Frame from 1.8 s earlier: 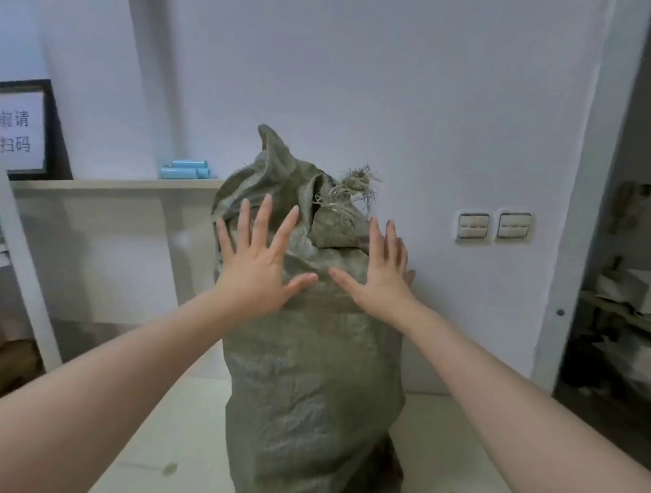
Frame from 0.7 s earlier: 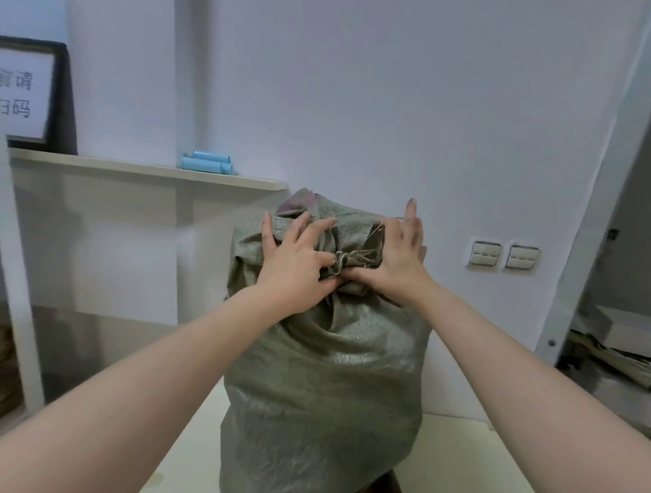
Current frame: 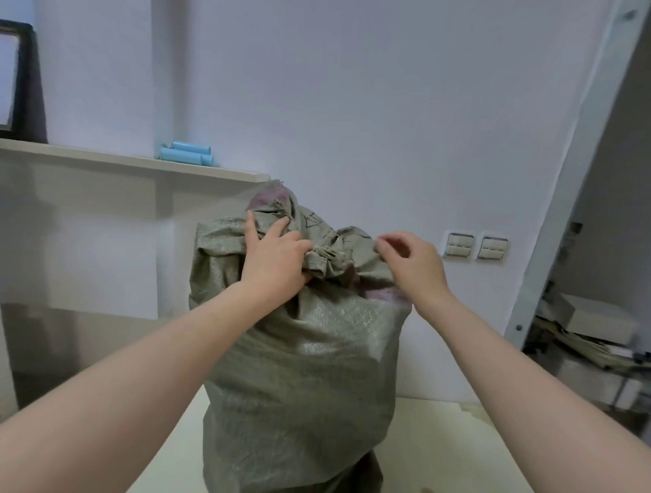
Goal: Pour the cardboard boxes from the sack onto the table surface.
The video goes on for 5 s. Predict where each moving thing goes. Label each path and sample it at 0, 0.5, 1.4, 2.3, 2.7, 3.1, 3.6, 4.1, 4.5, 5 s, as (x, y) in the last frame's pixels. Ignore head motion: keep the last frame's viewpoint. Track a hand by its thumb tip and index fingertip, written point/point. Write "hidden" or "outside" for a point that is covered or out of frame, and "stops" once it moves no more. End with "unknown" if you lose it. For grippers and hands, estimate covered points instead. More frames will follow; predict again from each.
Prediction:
green woven sack: (298, 351) (288, 366) (372, 376) (385, 407) (379, 413) (385, 413) (380, 421) (351, 392) (351, 305) (328, 337)
left hand: (310, 265)/(313, 242) (267, 271)/(306, 241) (354, 255)/(321, 251) (286, 368)/(283, 382) (276, 393)/(273, 401) (273, 397)/(271, 398) (268, 414)/(260, 416) (214, 413)/(223, 416) (261, 404)/(287, 397) (240, 349)/(229, 355)
right hand: (374, 238)/(373, 238) (383, 296)/(391, 313) (442, 234)/(432, 239) (291, 373)/(285, 383) (357, 348)/(373, 328) (415, 350)/(455, 374) (447, 374)/(445, 379) (390, 328)/(385, 335) (312, 275)/(314, 275) (285, 311)/(277, 280)

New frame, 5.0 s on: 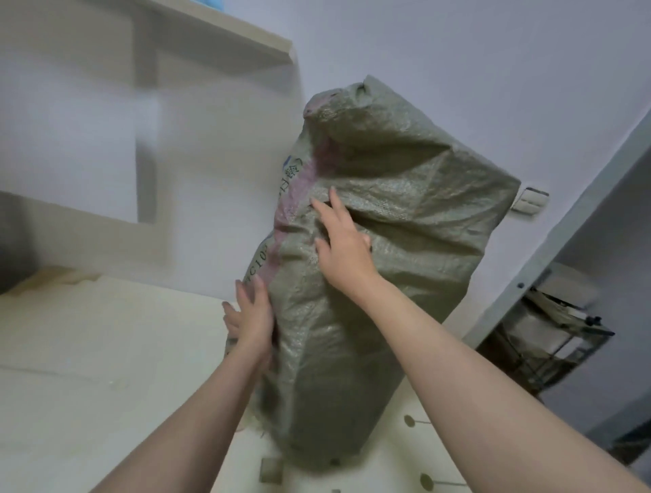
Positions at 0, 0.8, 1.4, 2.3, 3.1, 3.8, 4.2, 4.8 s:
green woven sack: (356, 274) (378, 294) (326, 319) (293, 286) (345, 293) (333, 296) (321, 302) (370, 261)
left hand: (251, 275)/(233, 278) (444, 229)/(372, 187) (320, 190)/(255, 182) (247, 123)/(187, 141) (287, 39)/(288, 45) (356, 112)/(300, 129) (294, 132)/(268, 150) (411, 43)/(396, 50)
right hand: (316, 238)/(309, 198) (484, 240)/(480, 244) (401, 234)/(424, 223) (390, 119)/(426, 125) (505, 126)/(495, 134) (421, 141)/(439, 131) (397, 150)/(395, 168) (532, 74)/(506, 97)

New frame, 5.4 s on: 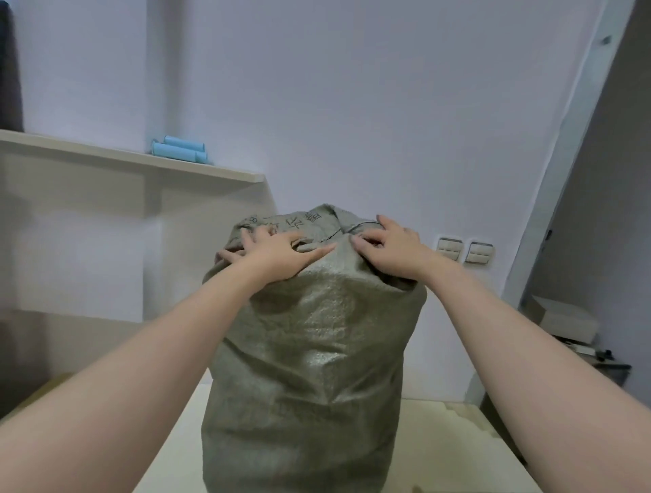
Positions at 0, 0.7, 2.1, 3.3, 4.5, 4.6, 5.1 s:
green woven sack: (310, 361) (329, 309) (334, 319) (351, 312) (300, 346) (293, 349) (310, 347)
left hand: (339, 236)/(304, 231) (334, 140)/(320, 167) (341, 141)/(330, 162) (362, 180)/(375, 146) (350, 190)/(334, 186) (348, 192)/(315, 181) (370, 249)/(340, 225)
right hand: (351, 241)/(349, 236) (412, 131)/(423, 159) (396, 149)/(393, 150) (398, 153)/(388, 116) (377, 235)/(359, 236) (392, 233)/(373, 233) (358, 231)/(359, 248)

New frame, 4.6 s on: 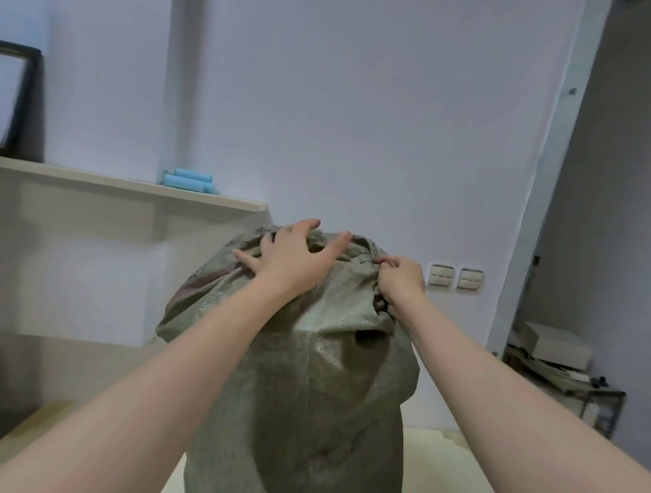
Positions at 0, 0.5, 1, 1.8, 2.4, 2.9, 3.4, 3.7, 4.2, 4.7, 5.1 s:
green woven sack: (297, 371) (313, 368) (333, 362) (320, 335) (307, 353) (324, 326) (329, 342) (352, 337) (339, 347) (338, 353) (356, 308)
left hand: (349, 227)/(319, 214) (369, 277)/(340, 254) (371, 272)/(334, 251) (348, 247)/(306, 206) (351, 256)/(315, 227) (335, 220)/(342, 234) (378, 253)/(360, 228) (395, 237)/(385, 237) (398, 268)/(369, 235) (366, 248)/(363, 254) (404, 174)/(400, 185)
right hand: (388, 261)/(371, 262) (357, 260)/(357, 275) (368, 266)/(371, 272) (383, 241)/(391, 207) (367, 249)/(368, 249) (361, 215)/(363, 213) (381, 257)/(400, 232) (405, 244)/(427, 224) (397, 264)/(402, 258) (392, 294)/(392, 271) (417, 218)/(422, 200)

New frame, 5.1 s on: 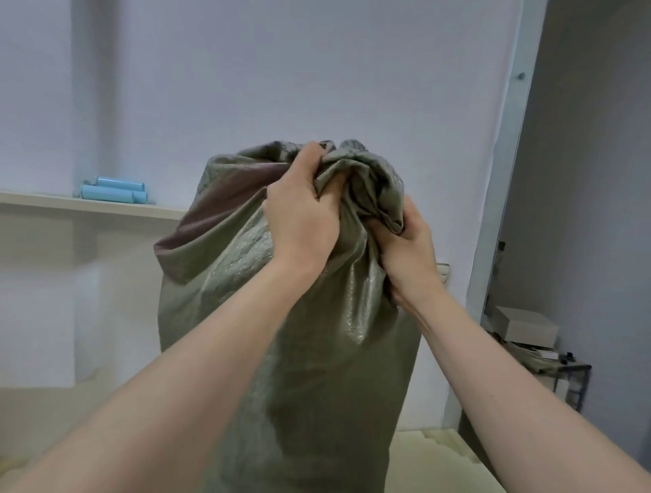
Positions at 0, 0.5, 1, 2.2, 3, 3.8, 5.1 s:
green woven sack: (295, 330) (280, 369) (278, 377) (307, 366) (275, 355) (278, 367) (300, 318)
left hand: (337, 167)/(331, 181) (335, 251)/(316, 230) (266, 276)/(232, 269) (323, 267)/(295, 263) (296, 235)/(287, 252) (267, 263)/(262, 271) (282, 164)/(290, 179)
right hand: (361, 217)/(365, 196) (321, 235)/(335, 228) (355, 258)/(362, 244) (346, 283)/(373, 267) (337, 260)/(353, 243) (336, 272)/(340, 254) (380, 213)/(383, 197)

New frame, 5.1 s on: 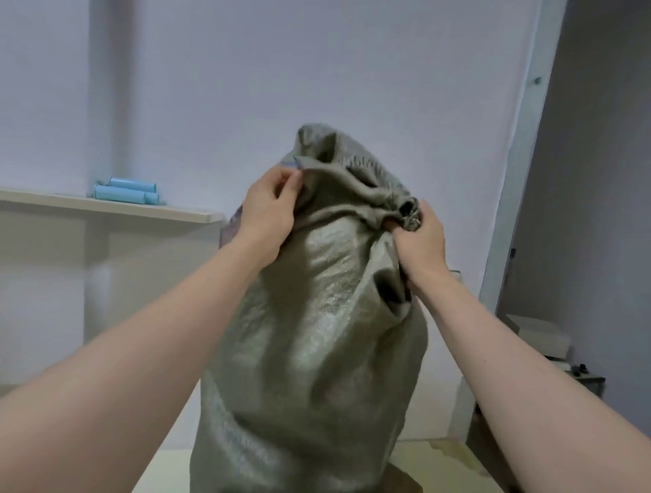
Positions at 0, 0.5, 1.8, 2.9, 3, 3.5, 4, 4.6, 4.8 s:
green woven sack: (310, 325) (292, 354) (266, 377) (272, 355) (270, 364) (265, 388) (256, 388) (260, 361) (263, 370)
left hand: (295, 169)/(304, 183) (332, 249)/(289, 213) (300, 261)/(298, 260) (330, 258)/(257, 184) (343, 272)/(280, 180) (296, 278)/(302, 263) (311, 301)/(279, 243) (266, 254)/(269, 250) (280, 253)/(272, 230)
right hand: (393, 220)/(397, 203) (386, 253)/(394, 243) (320, 297)/(356, 260) (355, 252)/(348, 234) (351, 274)/(337, 248) (337, 262)/(371, 261) (342, 292)/(340, 262) (347, 262)/(332, 214) (363, 273)/(344, 225)

